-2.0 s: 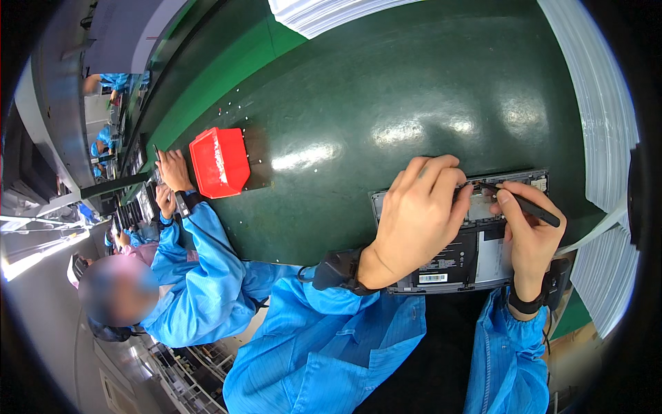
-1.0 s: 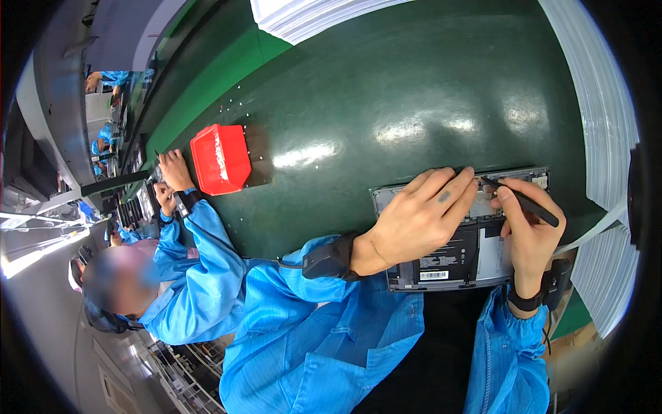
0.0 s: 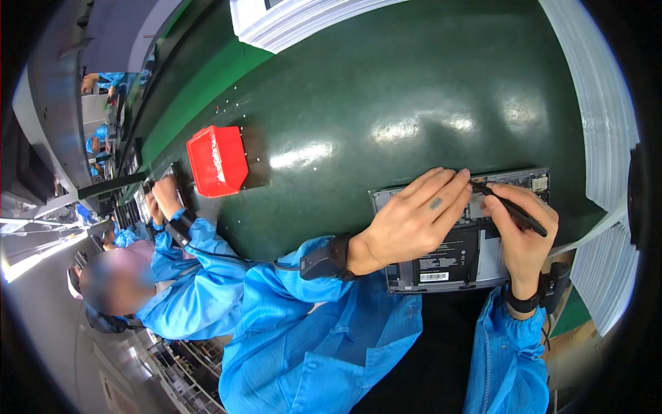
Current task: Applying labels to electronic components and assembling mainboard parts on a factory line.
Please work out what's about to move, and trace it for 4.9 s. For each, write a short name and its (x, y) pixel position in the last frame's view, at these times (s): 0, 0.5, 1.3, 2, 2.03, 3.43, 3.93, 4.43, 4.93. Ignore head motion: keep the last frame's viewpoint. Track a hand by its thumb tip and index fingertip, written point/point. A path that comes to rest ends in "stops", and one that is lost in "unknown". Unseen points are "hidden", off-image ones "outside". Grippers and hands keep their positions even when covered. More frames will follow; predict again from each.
black tweezers: (512, 208) (512, 212) (561, 201) (507, 192) (508, 192) hidden hidden hidden hidden
open tablet chassis with battery: (461, 232) (461, 232) (426, 216) (161, 192) (161, 190) (606, 145) (607, 164) hidden outside
open tablet chassis with battery: hidden hidden hidden hidden hidden outside outside (506, 59) (454, 188)
left hand: (449, 212)/(464, 189) (449, 213)/(464, 189) (335, 229)/(302, 190) (172, 244)/(134, 223) (171, 243)/(132, 224) outside outside (455, 76)/(453, 69) (382, 209)/(389, 187)
right hand: (490, 204)/(495, 188) (490, 205)/(496, 190) (550, 209)/(547, 183) (494, 197)/(488, 176) (495, 197)/(488, 175) unknown

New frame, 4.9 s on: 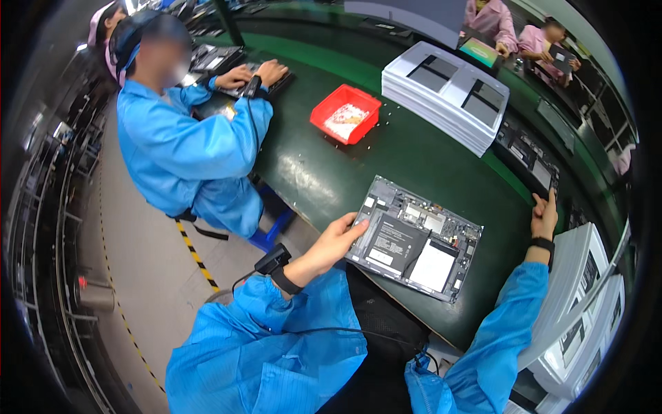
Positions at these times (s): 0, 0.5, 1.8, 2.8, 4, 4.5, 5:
black tweezers: hidden (523, 229) (497, 146) (498, 142) (487, 129) (487, 129) hidden
stack of white battery trays: (447, 93) (447, 93) (444, 90) (445, 86) (432, 88) (431, 81) (435, 80)
left hand: (365, 220)/(372, 220) (373, 216)/(378, 217) (404, 62)/(400, 77) (401, 50)/(396, 64) (379, 59)/(385, 69) (370, 58)/(375, 70) (375, 54)/(383, 64)
right hand: (551, 188)/(541, 193) (514, 220)/(511, 219) (492, 135)/(486, 132) (494, 127)/(485, 123) (483, 117)/(471, 128) (483, 118)/(474, 124) (489, 114)/(478, 118)

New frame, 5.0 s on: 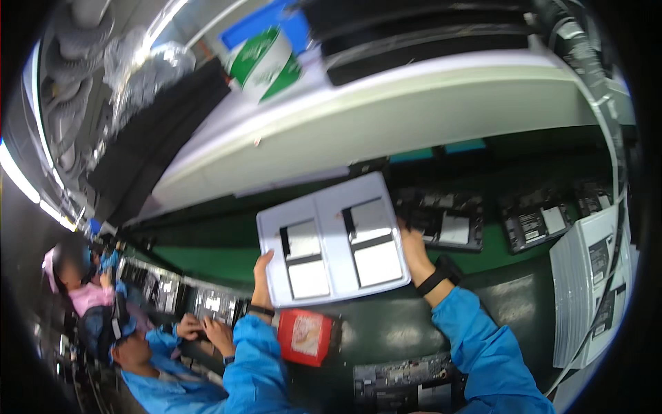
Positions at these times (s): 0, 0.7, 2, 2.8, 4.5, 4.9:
stack of white battery trays: (331, 241) (433, 282) (504, 343) (519, 345) (538, 315) (509, 345)
left hand: (270, 253)/(284, 251) (338, 258)/(367, 251) (527, 258)/(525, 256) (445, 357)/(439, 343) outside (331, 373)/(341, 379)
right hand: (400, 218)/(394, 222) (525, 316)/(506, 309) outside/(519, 409) (500, 385)/(500, 375) (577, 260)/(566, 260) (510, 334)/(502, 331)

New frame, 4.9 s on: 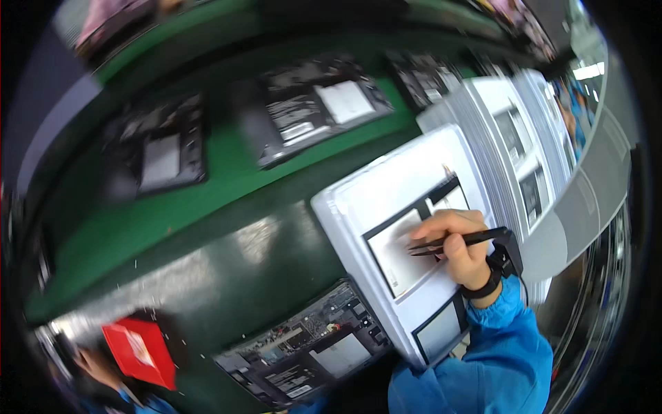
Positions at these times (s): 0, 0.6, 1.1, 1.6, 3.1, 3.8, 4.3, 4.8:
black tweezers: (460, 241) (447, 238) (457, 337) hidden hidden (434, 258) (440, 261) (466, 358)
stack of white battery trays: (419, 243) (417, 236) (436, 244) stops
open tablet chassis with battery: (312, 107) (312, 107) (312, 107) (312, 107) (312, 107) (282, 95) (253, 153) (281, 354)
left hand: (212, 340)/(227, 340) (74, 318)/(72, 323) (302, 379)/(283, 364) outside/(343, 394) (280, 261)/(254, 235) (257, 114)/(225, 109) (214, 198)/(220, 188) (236, 398)/(230, 377)
right hand: (440, 239)/(416, 232) (421, 247)/(414, 236) (433, 342)/(438, 334) unknown

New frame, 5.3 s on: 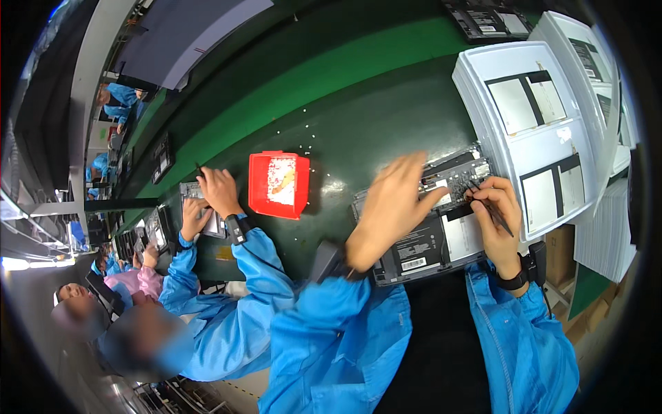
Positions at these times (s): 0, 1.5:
black tweezers: (491, 210) (458, 203)
left hand: (438, 192)/(422, 161) (418, 202)/(422, 192)
right hand: (476, 203)/(478, 198) (441, 203)/(442, 191)

